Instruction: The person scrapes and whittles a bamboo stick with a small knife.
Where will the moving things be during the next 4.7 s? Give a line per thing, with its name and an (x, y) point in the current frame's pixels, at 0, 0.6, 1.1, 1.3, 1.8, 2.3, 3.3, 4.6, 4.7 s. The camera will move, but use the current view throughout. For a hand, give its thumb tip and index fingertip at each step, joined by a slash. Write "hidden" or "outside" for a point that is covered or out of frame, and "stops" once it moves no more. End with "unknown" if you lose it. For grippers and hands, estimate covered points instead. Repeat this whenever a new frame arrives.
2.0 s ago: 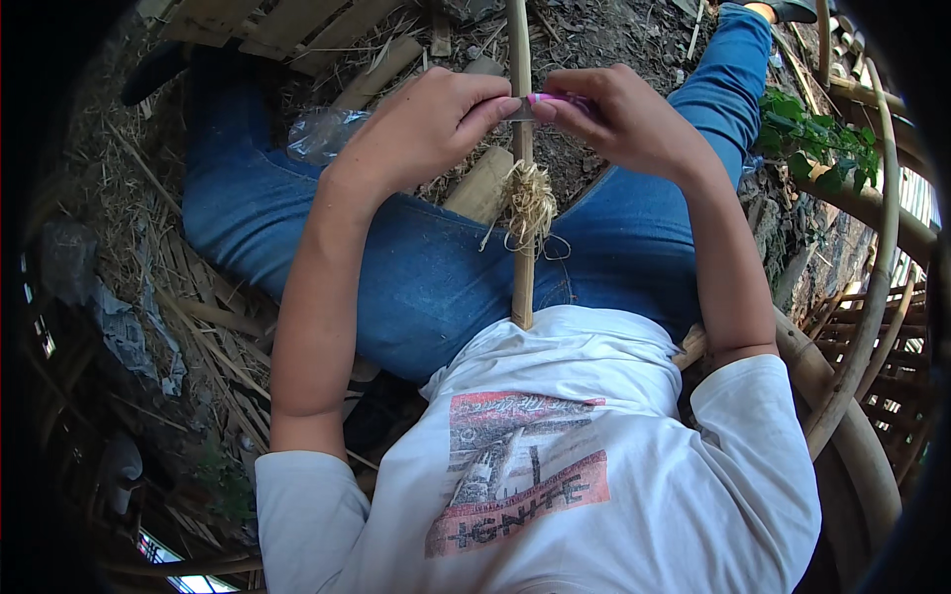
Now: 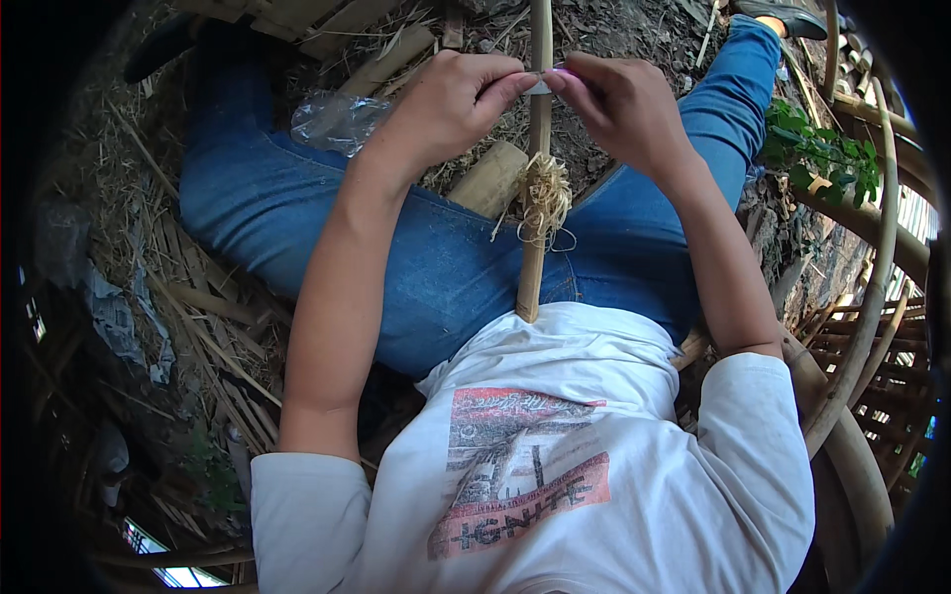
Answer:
small pink-handled knife: (550, 79) hidden hidden hidden (563, 9) (567, 45) (556, 63) (561, 3) (557, 3)
left hand: (531, 73)/(530, 68) outside/(536, 7) outside/(531, 4) outside/(536, 9) (551, 4)/(550, 22) (555, 50)/(539, 64) (541, 56)/(529, 77) (545, 4)/(540, 18) (544, 6)/(543, 18)
right hand: (548, 75)/(559, 68) outside outside outside (572, 0)/(590, 15) (570, 48)/(578, 45) (558, 56)/(564, 52) outside/(574, 7) (567, 3)/(576, 11)

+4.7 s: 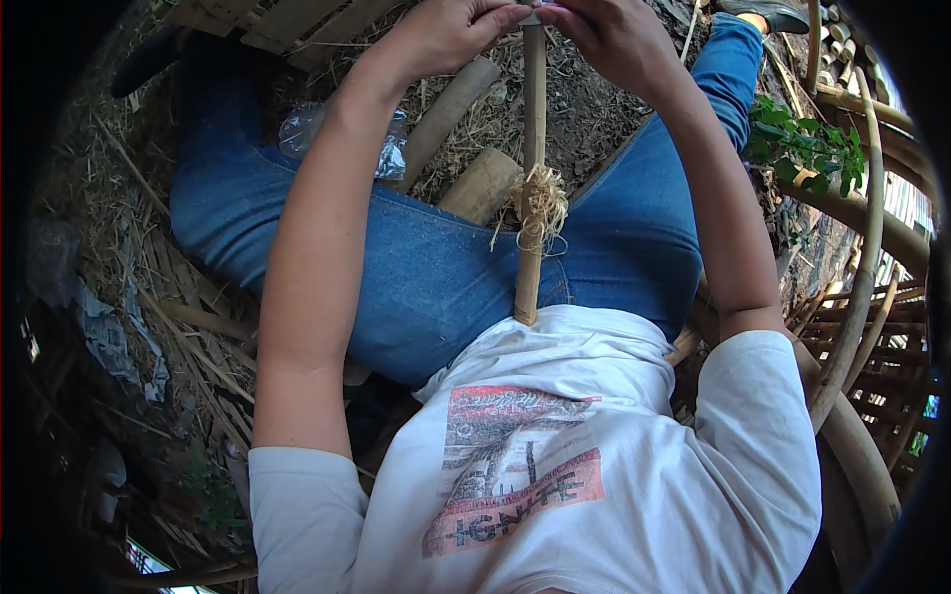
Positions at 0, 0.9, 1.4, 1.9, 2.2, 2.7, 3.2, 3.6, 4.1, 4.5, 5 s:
small pink-handled knife: (542, 10) (540, 89) outside outside (537, 1) (539, 7) (545, 55) (542, 93) (535, 60) outside outside
left hand: (530, 14)/(528, 25) (520, 86)/(509, 95) outside/(510, 7) outside outside/(506, 6) outside/(514, 17) (523, 59)/(511, 66) (521, 95)/(515, 95) (516, 59)/(507, 63) outside outside/(511, 2)
right hand: (552, 10)/(560, 18) (539, 92)/(549, 82) outside outside outside (546, 2)/(559, 10) (544, 59)/(549, 53) (539, 96)/(552, 91) (535, 59)/(540, 58) outside outside

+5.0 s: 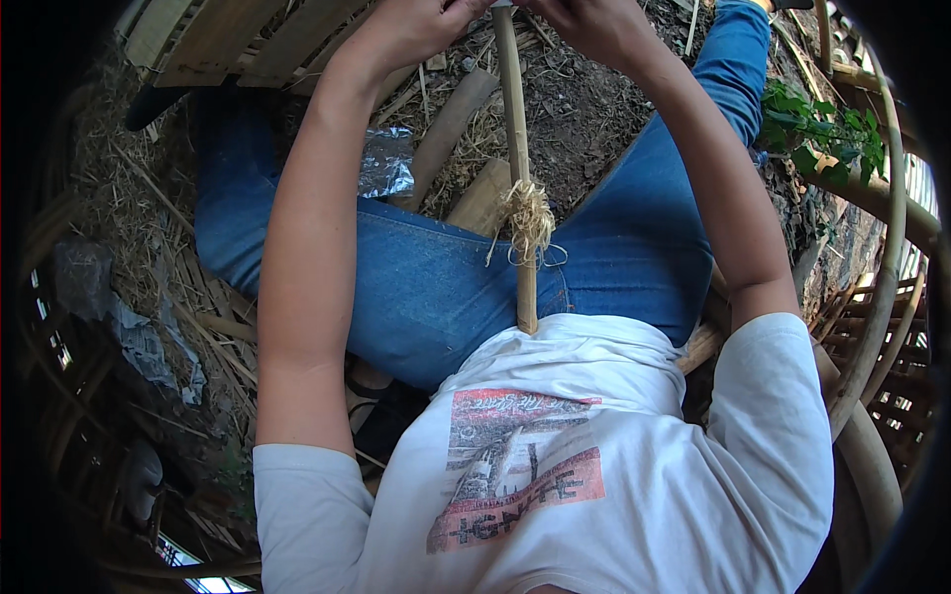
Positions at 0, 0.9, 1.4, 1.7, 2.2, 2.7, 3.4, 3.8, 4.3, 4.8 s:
small pink-handled knife: (505, 3) (526, 53) (530, 125) (524, 71) hidden hidden (515, 37) (525, 133) (513, 68) outside
left hand: outside/(492, 11) (506, 55)/(483, 75) (511, 129)/(493, 142) (504, 71)/(485, 81) outside outside (496, 40)/(488, 52) (509, 134)/(490, 147) (494, 67)/(473, 75) outside
right hand: outside (530, 52)/(535, 51) (529, 126)/(540, 121) (522, 72)/(527, 69) outside outside (515, 39)/(523, 38) (523, 135)/(538, 132) (511, 70)/(525, 72) outside

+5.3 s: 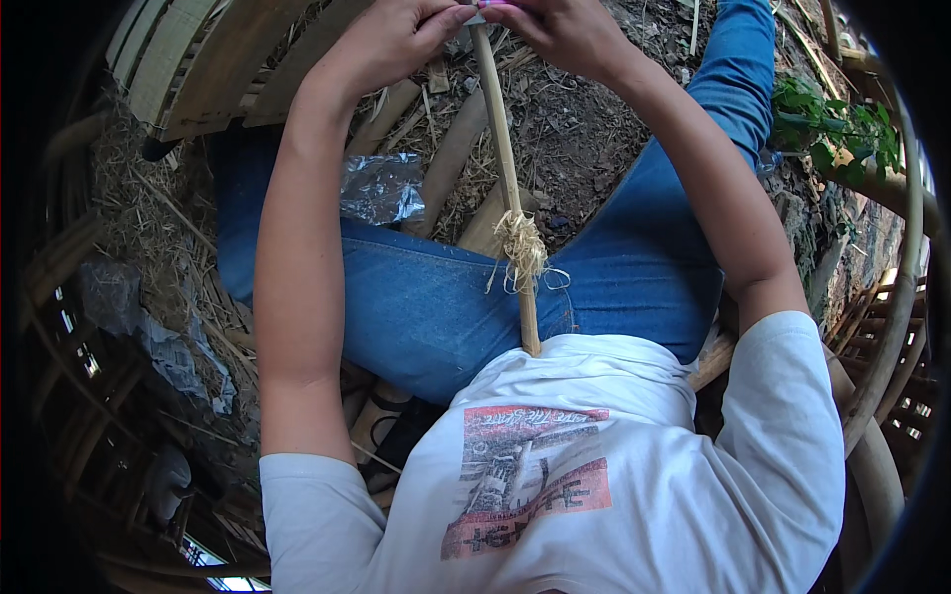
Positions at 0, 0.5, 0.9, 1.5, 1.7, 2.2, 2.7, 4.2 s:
small pink-handled knife: (489, 7) (499, 35) (510, 73) (530, 146) (514, 38) outside (502, 0) (527, 123)
left hand: (470, 9)/(459, 32) (469, 39)/(469, 49) (493, 78)/(482, 94) (509, 142)/(492, 144) (499, 48)/(493, 64) outside/(485, 28) (493, 6)/(507, 28) (505, 122)/(496, 129)
right hand: (492, 9)/(513, 19) (504, 33)/(524, 43) (512, 73)/(524, 72) (532, 147)/(552, 143) (515, 44)/(530, 43) outside outside/(524, 0) (524, 125)/(537, 120)

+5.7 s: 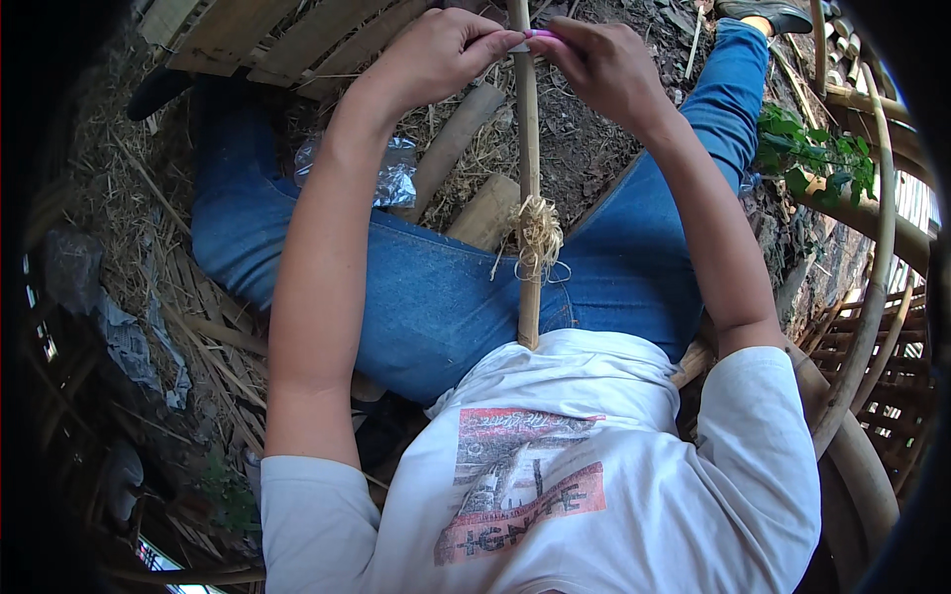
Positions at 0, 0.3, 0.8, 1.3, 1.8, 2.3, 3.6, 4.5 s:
small pink-handled knife: (532, 37) (535, 75) (536, 160) (533, 60) outside (520, 14) (533, 139) outside
left hand: (513, 37)/(508, 45) (516, 77)/(516, 77) (519, 166)/(513, 165) (517, 59)/(505, 68) outside/(492, 10) (499, 14)/(488, 21) (519, 138)/(490, 157) outside/(484, 20)
right hand: (534, 37)/(548, 38) (531, 80)/(547, 78) (534, 164)/(550, 160) (537, 59)/(542, 57) outside (527, 16)/(548, 26) (533, 141)/(542, 144) outside/(525, 4)

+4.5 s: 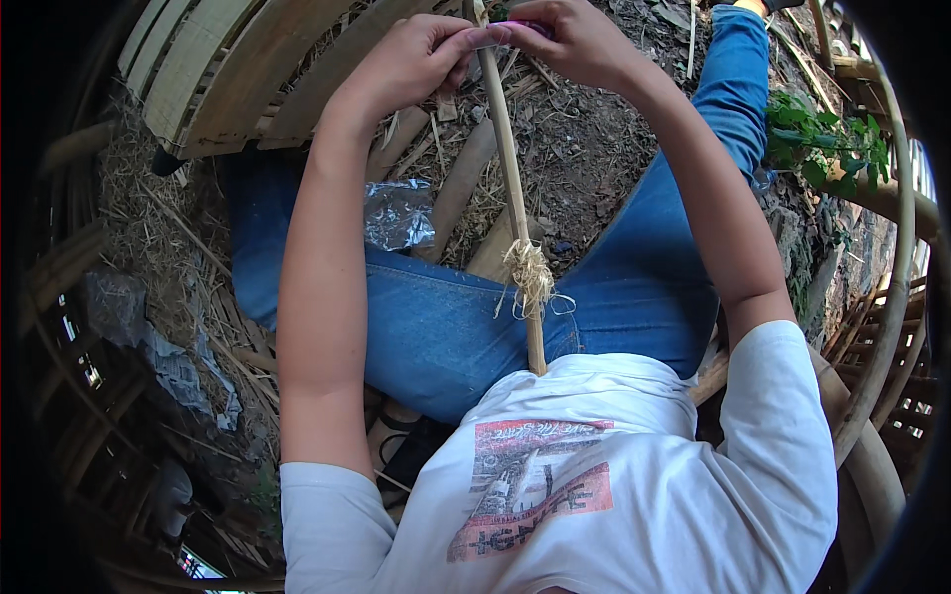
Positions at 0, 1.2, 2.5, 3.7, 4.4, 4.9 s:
small pink-handled knife: (499, 30) (513, 51) (530, 120) (522, 58) (540, 141) (539, 158)
left hand: (480, 35)/(473, 59) (495, 57)/(483, 78) (508, 126)/(502, 133) (506, 64)/(506, 75) (524, 149)/(526, 146) (523, 163)/(524, 161)
right hand: (505, 28)/(509, 35) (514, 57)/(519, 53) (526, 127)/(539, 122) (518, 61)/(529, 53) (538, 146)/(551, 136) (538, 164)/(557, 151)

